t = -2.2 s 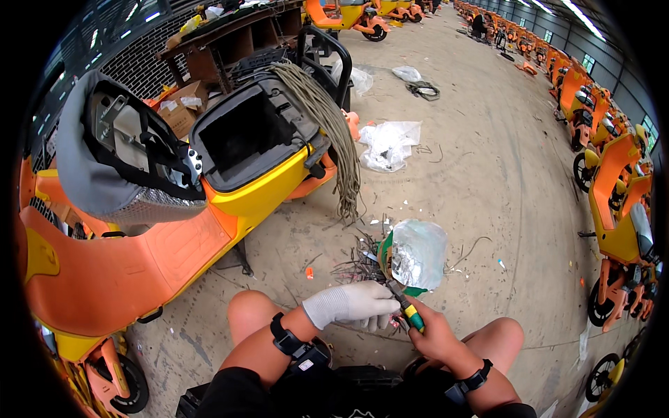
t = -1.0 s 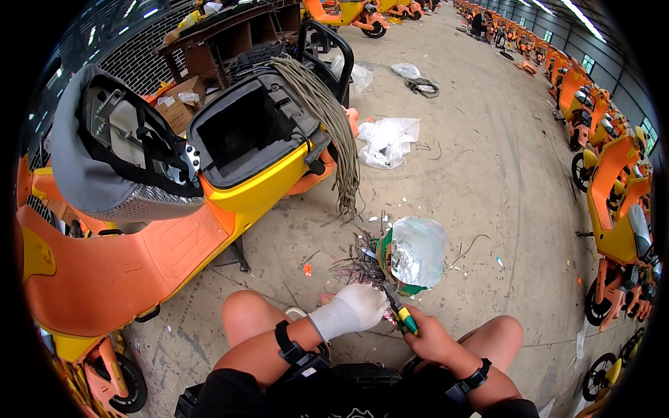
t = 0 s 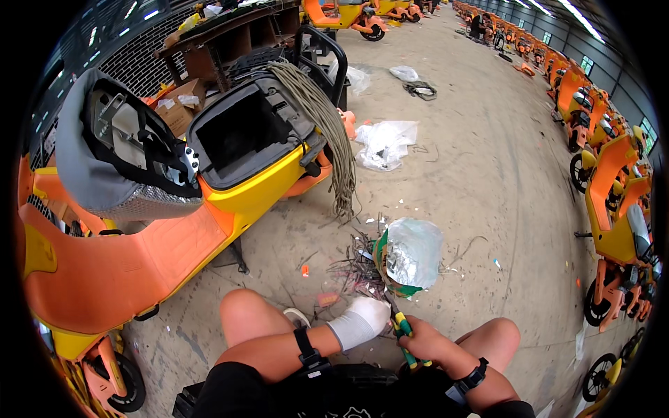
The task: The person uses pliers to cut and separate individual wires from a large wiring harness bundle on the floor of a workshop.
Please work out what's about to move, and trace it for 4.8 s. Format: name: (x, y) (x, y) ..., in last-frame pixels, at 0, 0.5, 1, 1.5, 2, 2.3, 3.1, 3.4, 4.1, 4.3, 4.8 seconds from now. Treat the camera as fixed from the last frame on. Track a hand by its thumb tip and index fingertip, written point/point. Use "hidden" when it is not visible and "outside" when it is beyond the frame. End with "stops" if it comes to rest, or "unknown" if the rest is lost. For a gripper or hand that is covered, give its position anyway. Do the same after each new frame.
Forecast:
green and yellow pliers: (400, 322) (410, 313) (404, 308) (394, 319) (396, 323) (403, 305) (404, 303) (405, 294) (427, 282) (426, 275) (397, 255)
thin dark piece of wire: (384, 298) (391, 302) (386, 293) (374, 297) (378, 301) (388, 290) (391, 281) (394, 270) (418, 248) (416, 240) (382, 227)
left hand: (382, 317)/(377, 316) (393, 306)/(405, 325) (391, 303)/(388, 318) (372, 317)/(366, 316) (376, 314)/(370, 315) (391, 300)/(386, 311) (389, 289)/(387, 304) (394, 279)/(385, 288) (422, 258)/(415, 266) (419, 249)/(414, 259) (389, 231)/(382, 246)
right hand: (400, 340)/(402, 322) (410, 329)/(405, 298) (406, 328)/(401, 298) (399, 340)/(398, 316) (397, 340)/(397, 320) (403, 327)/(396, 298) (404, 327)/(391, 303) (406, 320)/(394, 296) (423, 310)/(418, 284) (423, 304)/(417, 279) (398, 281)/(388, 262)

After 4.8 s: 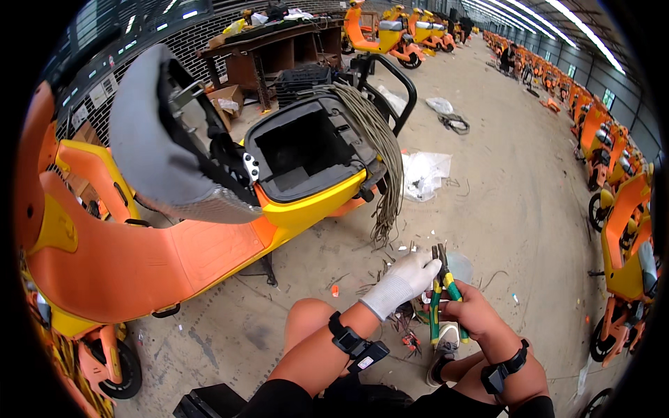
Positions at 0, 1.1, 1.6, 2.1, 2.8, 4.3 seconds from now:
green and yellow pliers: (443, 282) (428, 276) (424, 292) (427, 291) (431, 296) (439, 299)
thin dark piece of wire: (431, 256) (417, 261) (406, 276) (408, 273) (410, 278) (415, 288)
left hand: (438, 260)/(428, 274) (421, 266)/(413, 281) (411, 284)/(406, 295) (411, 281)/(408, 293) (417, 287)/(412, 300) (417, 286)/(428, 307)
right hand: (443, 306)/(434, 289) (433, 301)/(425, 282) (435, 317)/(424, 295) (439, 315)/(424, 294) (441, 319)/(430, 287) (450, 324)/(431, 297)

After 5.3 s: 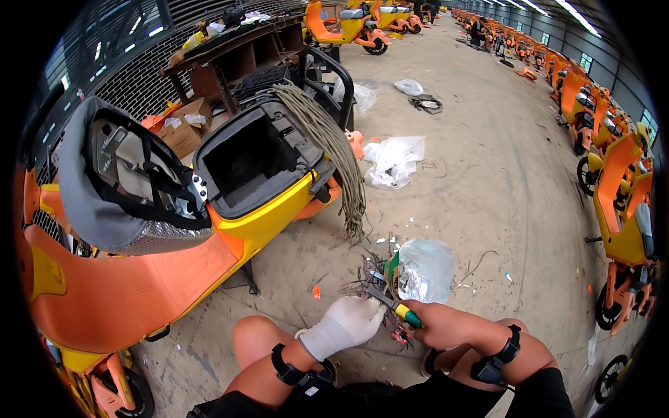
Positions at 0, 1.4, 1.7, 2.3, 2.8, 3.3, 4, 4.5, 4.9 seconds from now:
thin dark piece of wire: (372, 297) (380, 295) (371, 294) (373, 292) (372, 302) (372, 296) (375, 290) (379, 290) (378, 313)
left hand: (384, 313)/(372, 312) (382, 301)/(390, 317) (378, 309)/(370, 311) (377, 301)/(374, 314) (370, 298)/(400, 320) (364, 290)/(392, 310) (381, 299)/(372, 305) (380, 301)/(374, 304) (376, 296)/(406, 318)
right hand: (414, 333)/(401, 308) (416, 323)/(393, 287) (417, 328)/(398, 296) (414, 327)/(396, 297) (415, 323)/(391, 288) (412, 324)/(389, 286) (414, 327)/(401, 298) (413, 327)/(406, 305) (423, 324)/(398, 292)

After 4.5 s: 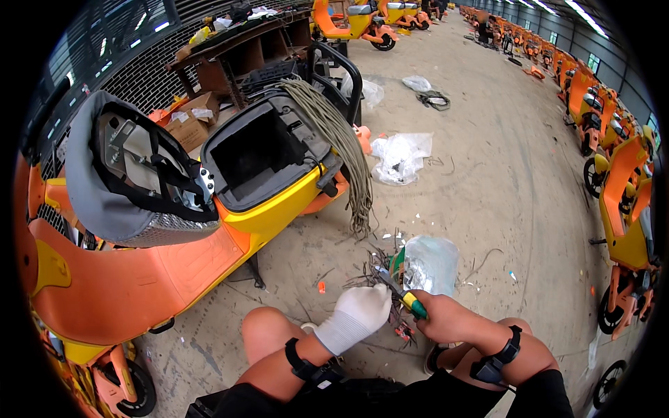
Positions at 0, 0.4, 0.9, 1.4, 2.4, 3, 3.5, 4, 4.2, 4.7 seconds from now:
thin dark piece of wire: (385, 285) (384, 308) (390, 280) (382, 289) (383, 269) (383, 269) (389, 277) (388, 273) (389, 275) (390, 280)
left hand: (386, 296)/(379, 299) (382, 291)/(411, 313) (396, 285)/(398, 299) (384, 300)/(374, 303) (385, 277)/(383, 288) (385, 276)/(384, 287) (395, 287)/(390, 295) (390, 280)/(391, 289) (393, 284)/(393, 295) (394, 287)/(393, 303)
right hand: (418, 323)/(411, 300) (427, 320)/(404, 287) (428, 314)/(411, 280) (417, 327)/(414, 305) (418, 314)/(409, 296) (424, 317)/(409, 292) (426, 316)/(412, 283) (424, 316)/(409, 297) (426, 316)/(408, 294) (429, 319)/(408, 291)

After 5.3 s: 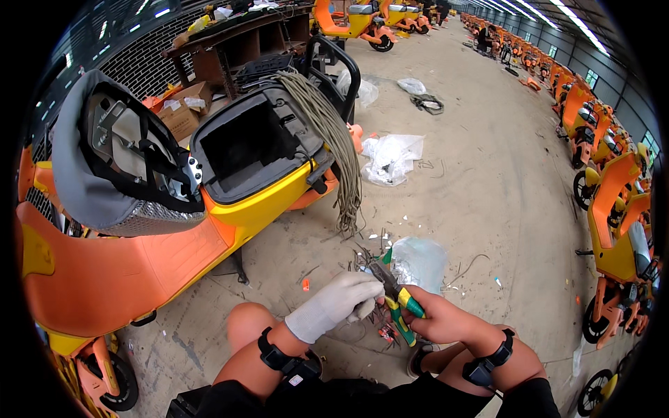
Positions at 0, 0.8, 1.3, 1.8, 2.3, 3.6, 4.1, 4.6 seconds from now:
green and yellow pliers: (398, 298) (401, 298) (398, 297) (393, 305) (389, 313) (396, 299) (390, 305) (385, 296)
thin dark piece of wire: (376, 280) (373, 301) (371, 304) (372, 299) (366, 300) (377, 292) (366, 293) (363, 283)
left hand: (378, 285)/(381, 303) (373, 284)/(405, 307) (372, 287)/(402, 310) (380, 306)/(376, 320) (370, 315)/(361, 317) (382, 297)/(388, 311) (372, 303)/(360, 308) (368, 292)/(358, 294)
right hand: (412, 321)/(393, 296) (408, 325)/(396, 295) (408, 323)/(391, 292) (408, 328)/(394, 305) (401, 334)/(399, 317) (415, 322)/(395, 291) (408, 326)/(398, 305) (404, 319)/(395, 295)

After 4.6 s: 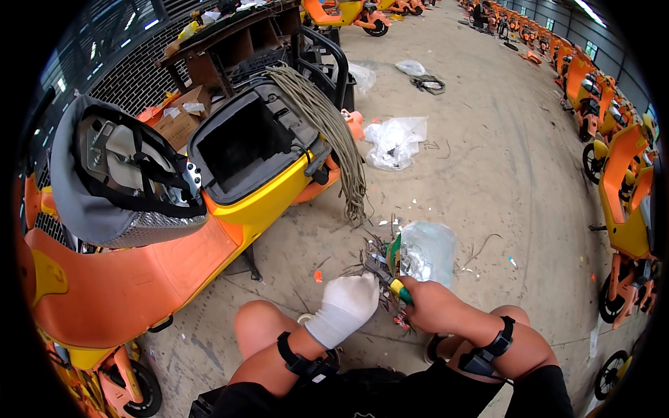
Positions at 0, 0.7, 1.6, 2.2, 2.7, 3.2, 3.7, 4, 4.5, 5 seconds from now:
green and yellow pliers: (393, 284) (407, 285) (392, 286) (394, 287) (396, 285) (396, 281) (401, 293) (397, 286) (393, 288) (392, 296)
thin dark piece of wire: (369, 273) (378, 305) (364, 271) (368, 272) (369, 275) (372, 280) (371, 303) (368, 299) (372, 283) (367, 285)
left hand: (374, 281)/(365, 284) (377, 288)/(409, 311) (371, 285)/(362, 290) (374, 285)/(365, 289) (376, 284)/(381, 299) (369, 272)/(391, 294) (367, 287)/(409, 309) (362, 275)/(403, 296) (376, 288)/(391, 304) (373, 300)/(361, 303)
right hand: (413, 307)/(403, 283) (410, 290)/(386, 266) (412, 308)/(396, 279) (412, 310)/(397, 283) (415, 307)/(392, 279) (408, 305)/(391, 275) (406, 316)/(382, 281) (401, 311)/(381, 277) (408, 311)/(386, 281) (407, 317)/(395, 287)

